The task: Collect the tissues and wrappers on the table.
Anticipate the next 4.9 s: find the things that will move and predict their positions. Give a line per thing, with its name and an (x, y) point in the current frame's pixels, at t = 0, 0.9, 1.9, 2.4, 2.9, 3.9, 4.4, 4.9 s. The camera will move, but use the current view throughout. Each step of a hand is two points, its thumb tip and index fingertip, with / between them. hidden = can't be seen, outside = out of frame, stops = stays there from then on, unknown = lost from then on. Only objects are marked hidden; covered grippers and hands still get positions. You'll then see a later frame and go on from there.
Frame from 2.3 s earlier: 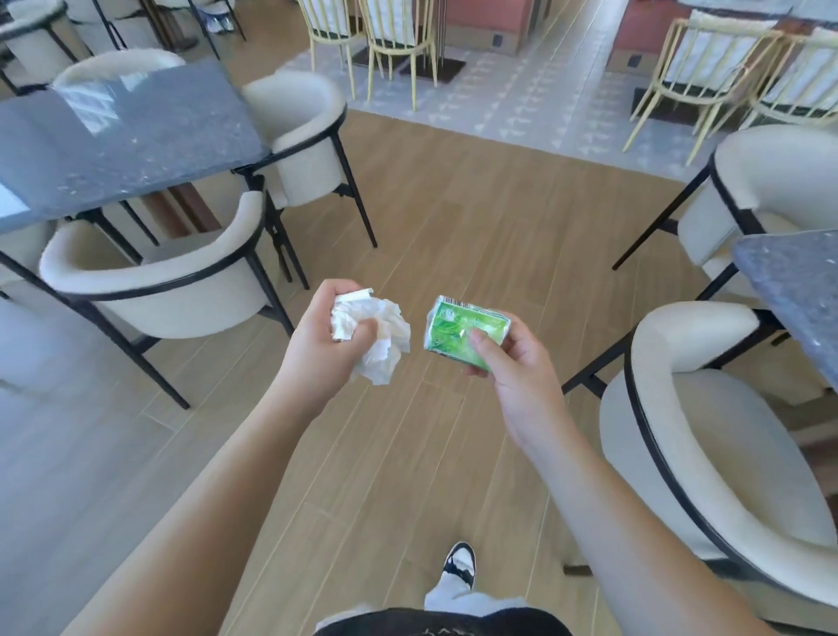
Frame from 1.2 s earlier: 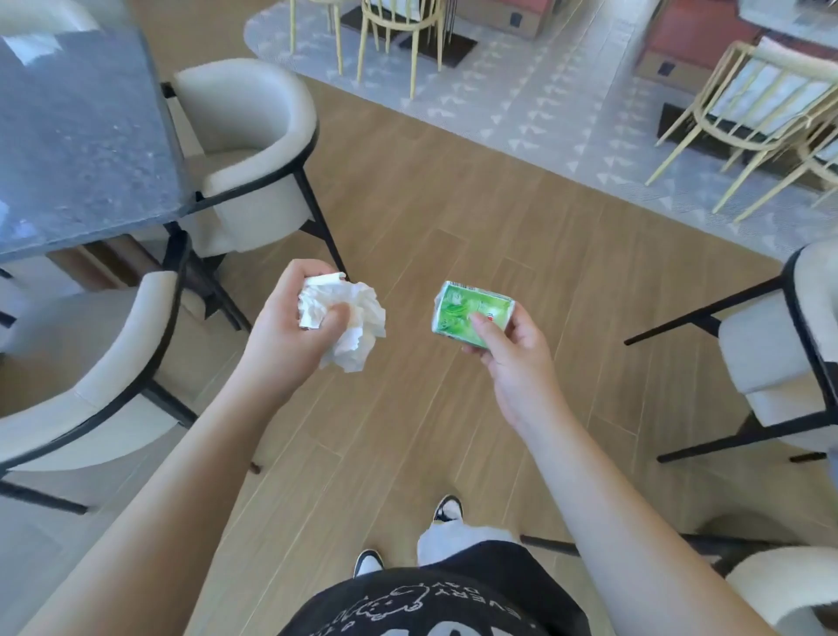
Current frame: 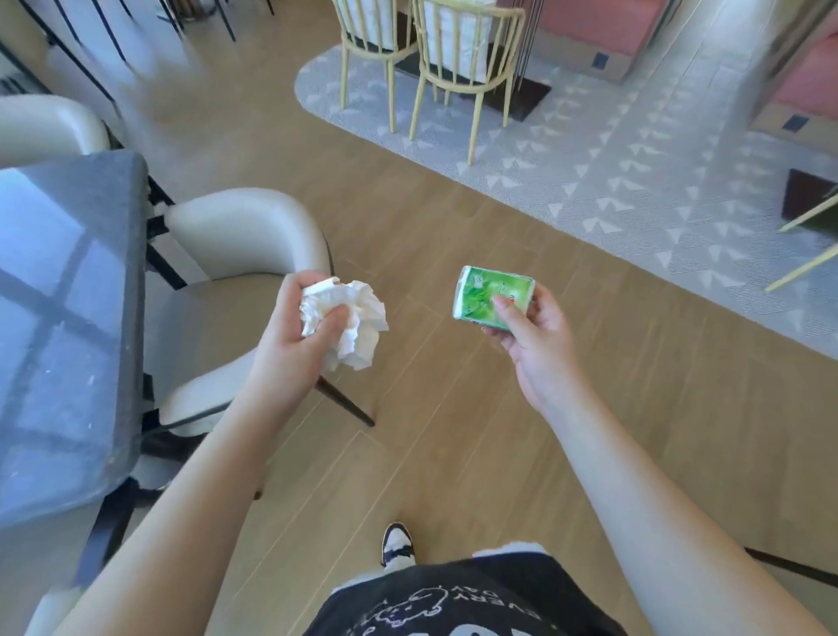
crumpled white tissues: (346, 321) (397, 60) outside outside outside outside outside outside
green tissue packet: (494, 298) (465, 65) outside outside outside outside outside outside
left hand: (343, 308)/(336, 289) (394, 50)/(386, 39) outside outside outside outside outside outside
right hand: (492, 301)/(498, 286) (465, 67)/(466, 52) outside outside outside outside outside outside

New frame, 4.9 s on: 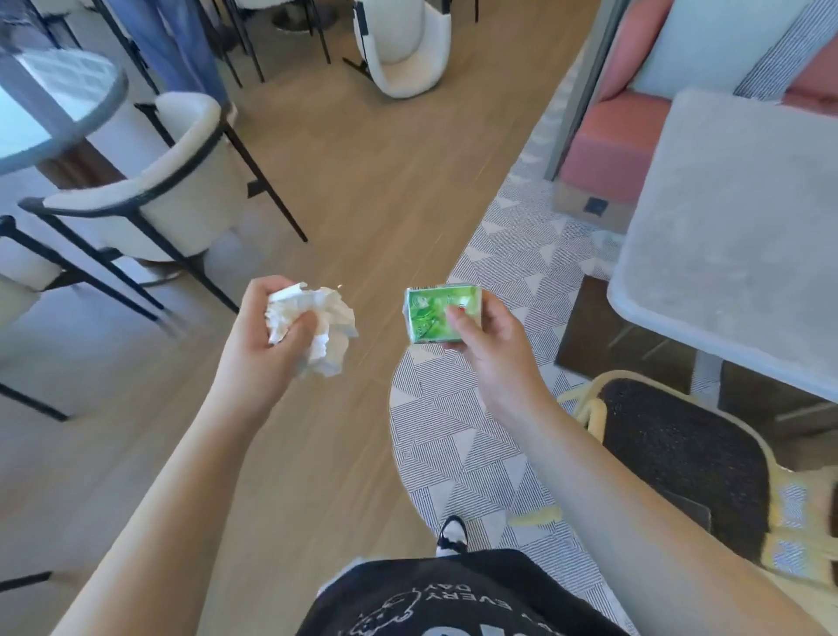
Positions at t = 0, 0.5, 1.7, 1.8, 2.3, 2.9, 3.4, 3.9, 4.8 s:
crumpled white tissues: (314, 327) (349, 156) outside outside outside outside outside outside outside
green tissue packet: (443, 313) (436, 161) outside outside outside outside outside outside outside
left hand: (309, 316)/(302, 293) (349, 150)/(345, 133) outside outside outside outside outside outside outside
right hand: (446, 310)/(445, 301) (437, 157)/(437, 151) outside outside outside outside outside outside outside

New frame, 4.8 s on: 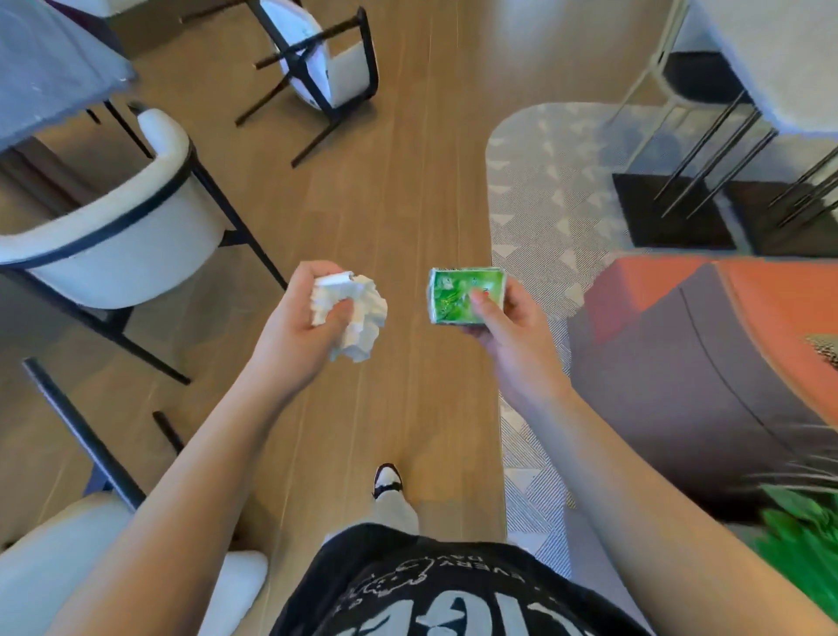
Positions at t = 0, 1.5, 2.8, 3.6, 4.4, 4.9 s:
crumpled white tissues: (351, 313) outside outside outside outside outside
green tissue packet: (466, 296) outside outside outside outside outside
left hand: (348, 300)/(348, 281) outside outside outside outside outside
right hand: (471, 291)/(464, 283) outside outside outside outside outside

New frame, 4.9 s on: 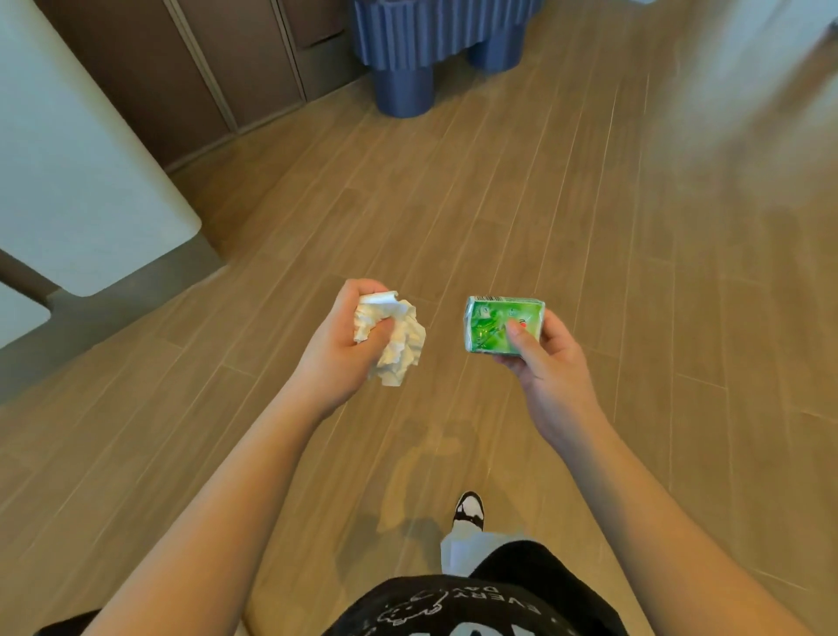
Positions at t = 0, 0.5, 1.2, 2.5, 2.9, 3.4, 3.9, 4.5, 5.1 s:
crumpled white tissues: (392, 336) (422, 176) (433, 34) outside outside outside outside outside outside
green tissue packet: (504, 325) (505, 165) (488, 41) outside outside outside outside outside outside
left hand: (389, 317)/(393, 298) (418, 166)/(421, 145) (431, 31)/(433, 11) outside outside outside outside outside outside
right hand: (510, 322)/(501, 310) (508, 161)/(500, 156) (488, 37)/(485, 38) outside outside outside outside outside outside

